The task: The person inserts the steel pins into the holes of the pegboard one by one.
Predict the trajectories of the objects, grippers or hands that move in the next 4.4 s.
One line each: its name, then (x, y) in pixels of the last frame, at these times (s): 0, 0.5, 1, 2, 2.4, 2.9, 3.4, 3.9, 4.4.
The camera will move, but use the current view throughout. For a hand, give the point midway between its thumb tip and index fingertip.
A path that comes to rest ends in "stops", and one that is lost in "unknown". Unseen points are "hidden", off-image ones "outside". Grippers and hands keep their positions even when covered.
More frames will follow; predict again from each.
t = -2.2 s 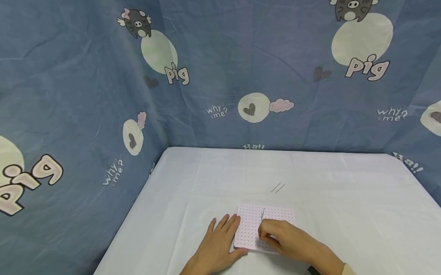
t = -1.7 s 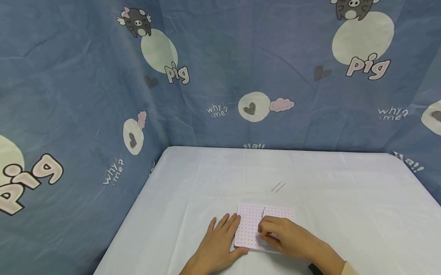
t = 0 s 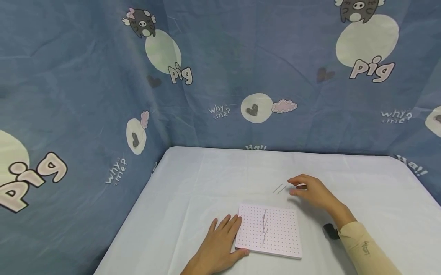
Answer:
thin steel pin: (282, 189) (282, 189) (282, 189) (280, 190) (282, 189) (286, 184) (293, 190) (295, 198) (286, 211)
right hand: (282, 186) (279, 184) (277, 186) (279, 188) (281, 187) (286, 181) (290, 189) (288, 191) (278, 207)

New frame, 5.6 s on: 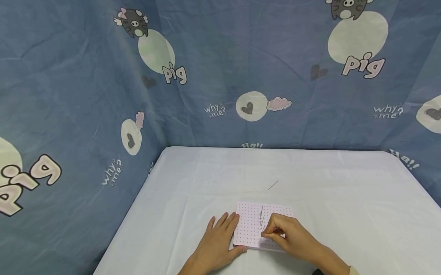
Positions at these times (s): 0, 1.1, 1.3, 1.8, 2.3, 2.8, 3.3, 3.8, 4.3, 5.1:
right hand: (259, 235) (257, 239) (256, 238) (255, 239) (256, 240) (262, 234) (273, 203) (275, 181) (271, 182) (268, 181)

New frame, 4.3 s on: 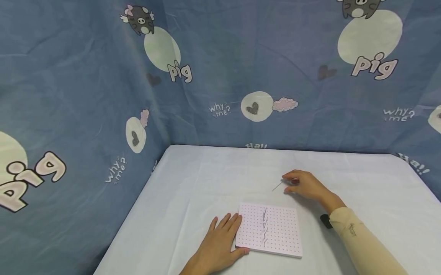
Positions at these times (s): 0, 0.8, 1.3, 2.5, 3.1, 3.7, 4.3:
thin steel pin: (277, 186) (277, 186) (277, 186) (277, 188) (277, 187) (284, 182) (286, 187)

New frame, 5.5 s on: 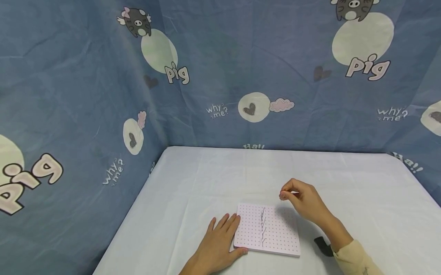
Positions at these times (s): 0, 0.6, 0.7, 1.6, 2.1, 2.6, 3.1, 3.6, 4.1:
thin steel pin: (281, 199) (274, 216) (272, 222) (263, 246) stops
right hand: (274, 193) (267, 214) (266, 221) (258, 246) stops

